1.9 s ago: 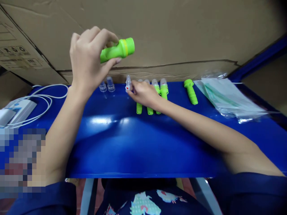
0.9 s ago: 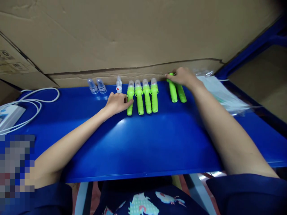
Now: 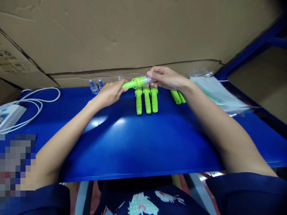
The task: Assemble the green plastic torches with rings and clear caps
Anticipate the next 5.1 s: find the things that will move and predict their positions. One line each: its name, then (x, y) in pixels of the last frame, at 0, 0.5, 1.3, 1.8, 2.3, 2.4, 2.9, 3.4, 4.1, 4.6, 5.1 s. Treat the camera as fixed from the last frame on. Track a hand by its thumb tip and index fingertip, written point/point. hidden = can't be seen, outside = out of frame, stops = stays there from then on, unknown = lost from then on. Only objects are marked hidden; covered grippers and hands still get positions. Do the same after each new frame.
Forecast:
green torch body: (132, 84) (117, 83) (99, 63) (87, 39) (74, 32) (68, 27) (77, 34) (141, 84) (169, 93) (165, 92) (165, 92)
green torch body: (154, 99) (154, 99) (154, 99) (154, 99) (154, 99) (154, 99) (154, 99) (154, 99) (150, 102) (150, 100) (138, 94)
clear cap: (150, 79) (142, 81) (132, 90) (130, 82) (115, 62) (107, 68) (107, 86) stops
clear cap: (152, 82) (152, 82) (152, 82) (152, 82) (152, 82) (152, 82) (152, 82) (152, 84) (153, 86) (157, 84) (161, 71)
white LED insert: hidden (138, 81) (132, 88) (126, 86) (124, 82) stops
left hand: (127, 89)/(127, 86) (115, 83)/(115, 86) (113, 59)/(116, 61) (99, 55)/(90, 27) (88, 51)/(84, 19) (88, 52)/(81, 15) (99, 51)/(89, 26) (152, 88)/(145, 87) (153, 101)/(149, 92) (153, 102)/(147, 104) (149, 91)/(144, 103)
right hand: (144, 73)/(150, 78) (137, 79)/(138, 80) (132, 103)/(129, 93) (129, 86)/(132, 83) (113, 62)/(117, 54) (107, 71)/(109, 61) (105, 81)/(106, 72) (154, 70)/(151, 81) (160, 91)/(165, 84) (157, 83)/(154, 86) (152, 77)/(155, 67)

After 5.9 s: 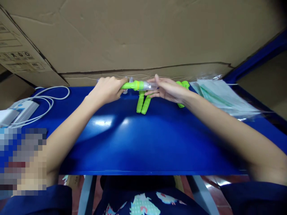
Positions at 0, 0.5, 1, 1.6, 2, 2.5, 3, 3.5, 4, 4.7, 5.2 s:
green torch body: (131, 86) (124, 76) (113, 60) (105, 82) (100, 67) (120, 64) (169, 87) (167, 97) (169, 101) stops
green torch body: (147, 103) (147, 103) (147, 103) (147, 103) (147, 103) (147, 103) (147, 103) (153, 99) (180, 89) (162, 94) (157, 94)
green torch body: (140, 102) (140, 102) (140, 102) (140, 102) (140, 102) (140, 102) (137, 98) (135, 96) (136, 97) stops
clear cap: (151, 86) (141, 89) (139, 87) (135, 84) (135, 72) (111, 97) stops
clear cap: (151, 85) (151, 85) (151, 85) (151, 85) (151, 85) (151, 85) (151, 85) (155, 86) (148, 83) (126, 104) (130, 96)
clear cap: (142, 83) (142, 83) (142, 83) (142, 83) (142, 83) (142, 83) (142, 83) (148, 85) (150, 85) (153, 87) (153, 87)
white LED insert: (148, 86) (141, 88) (137, 86) (135, 87) stops
white LED insert: hidden hidden hidden hidden hidden hidden hidden hidden hidden (130, 103) (132, 96)
right hand: (148, 80)/(147, 84) (141, 90)/(137, 88) (142, 87)/(141, 88) (134, 87)/(134, 80) (132, 74)/(136, 67) (106, 95)/(106, 87) (160, 79)/(163, 92) (159, 94)/(165, 91) (158, 94)/(154, 87) (165, 92)/(162, 92) (159, 94)/(154, 88)

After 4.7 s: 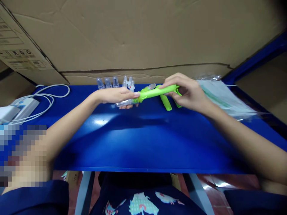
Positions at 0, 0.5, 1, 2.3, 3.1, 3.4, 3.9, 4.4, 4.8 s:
green torch body: (156, 93) (152, 92) (162, 85) (169, 95) (158, 96) (157, 99) stops
green torch body: (143, 91) (143, 91) (143, 91) (143, 91) (143, 91) (137, 97) (156, 95) (173, 89) (157, 94)
clear cap: (125, 103) (129, 95) (126, 92) (124, 91) (92, 83) (96, 92) (97, 91) (99, 90) (99, 90)
clear cap: (152, 86) (152, 86) (152, 86) (152, 86) (152, 86) (149, 87) (145, 88) (140, 104) (128, 100)
white LED insert: (128, 102) (131, 95) (128, 91) (125, 95) (125, 92) stops
yellow ring: hidden hidden hidden hidden hidden hidden hidden (153, 96) (139, 97)
left hand: (140, 96)/(134, 105) (138, 100)/(131, 99) (134, 94)/(128, 97) (124, 100)/(127, 94) (98, 90)/(93, 80) (101, 98)/(97, 89) (111, 85)/(112, 72) (150, 97)/(144, 107) (136, 91)/(130, 104)
right hand: (162, 91)/(160, 91) (157, 93)/(153, 88) (162, 89)/(164, 83) (169, 97)/(164, 94) (153, 100)/(150, 93) (150, 93)/(140, 89) (147, 95)/(143, 89) (161, 81)/(155, 90) (168, 75)/(161, 98)

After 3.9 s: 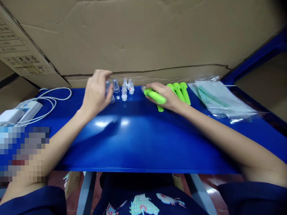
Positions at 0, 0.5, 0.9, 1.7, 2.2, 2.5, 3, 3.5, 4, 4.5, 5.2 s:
green torch body: (155, 96) (169, 89) (155, 94) (154, 95) (167, 87) (166, 90) (166, 92) (161, 94) (161, 95) (162, 97) (162, 98)
clear cap: (101, 86) (101, 86) (101, 86) (101, 86) (101, 86) (101, 86) (101, 86) (101, 86) (101, 86) (109, 83) (105, 82)
clear cap: (111, 96) (111, 96) (111, 96) (111, 96) (111, 96) (111, 96) (111, 96) (111, 96) (111, 96) (115, 87) (114, 85)
clear cap: (144, 89) (139, 105) (128, 101) (127, 102) (129, 98) (132, 91) (132, 87) (95, 104) (101, 96) hidden hidden
white LED insert: hidden hidden (130, 100) (130, 101) (132, 98) stops
yellow ring: hidden (152, 97) (138, 98) (139, 98) (156, 85) (153, 90) (152, 92) (148, 93) (148, 95) (148, 99) (148, 100)
left hand: (111, 87)/(112, 75) (149, 97)/(144, 108) (135, 92)/(129, 105) (133, 94)/(125, 107) (131, 103)/(129, 102) (133, 99)/(132, 94) (135, 92)/(133, 88) (97, 106)/(94, 97) (116, 103)/(99, 81) (122, 87)/(105, 72) (122, 88)/(101, 73)
right hand: (146, 96)/(143, 90) (159, 82)/(154, 91) (165, 76)/(160, 99) (159, 91)/(158, 94) (176, 86)/(175, 83) (174, 88)/(172, 86) (173, 89)/(171, 88) (167, 92)/(166, 90) (167, 95)/(165, 92) (167, 96)/(165, 93) (166, 97)/(165, 94)

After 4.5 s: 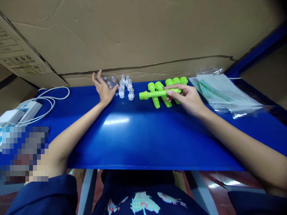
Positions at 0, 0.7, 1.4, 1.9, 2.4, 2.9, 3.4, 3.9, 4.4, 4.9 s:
green torch body: (159, 94) (159, 94) (159, 95) (160, 94) (157, 95) (147, 96) (147, 99) (147, 103) (152, 101) (154, 97)
clear cap: (106, 81) (102, 80) (99, 80) stops
yellow ring: (146, 96) (145, 97) (146, 97) (146, 97) (143, 95) (134, 94) (134, 99) (137, 105) (148, 104) (144, 101)
left hand: (119, 85)/(101, 70) (120, 86)/(97, 71) (136, 104)/(139, 90) (138, 90)/(136, 89) (139, 83)/(139, 74) (139, 102)/(138, 90) (139, 105)/(134, 96) (143, 112)/(134, 103) (144, 102)/(141, 106) (140, 99)/(134, 104)
right hand: (165, 92)/(163, 90) (164, 93)/(163, 90) (164, 94)/(163, 91) (165, 92)/(164, 90) (162, 94)/(160, 91) (155, 99)/(152, 93) (154, 101)/(150, 96) (159, 99)/(154, 98) (166, 95)/(159, 97) (167, 92)/(162, 91)

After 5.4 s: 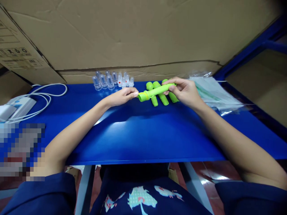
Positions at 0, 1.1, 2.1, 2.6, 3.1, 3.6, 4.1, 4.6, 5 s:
green torch body: (161, 94) (161, 94) (161, 94) (161, 94) (161, 94) (160, 92) (139, 90) (139, 87) (140, 86)
green torch body: (156, 91) (142, 85) (164, 56) (197, 63) (190, 83) (183, 86) stops
yellow ring: (145, 96) (131, 93) (130, 78) (129, 93) (130, 96) (130, 97) (129, 97) hidden hidden
left hand: (142, 94)/(135, 99) (135, 100)/(129, 93) (134, 79)/(127, 82) (131, 95)/(130, 93) (131, 95)/(130, 96) (130, 94)/(130, 95) (138, 94)/(137, 88) (138, 96)/(134, 87) (140, 95)/(134, 86)
right hand: (168, 86)/(162, 86) (148, 82)/(149, 81) (179, 59)/(174, 62) (194, 62)/(203, 59) (187, 85)/(193, 81) (157, 85)/(161, 90) (140, 95)/(140, 95) (142, 92)/(140, 90) (142, 91)/(140, 88)

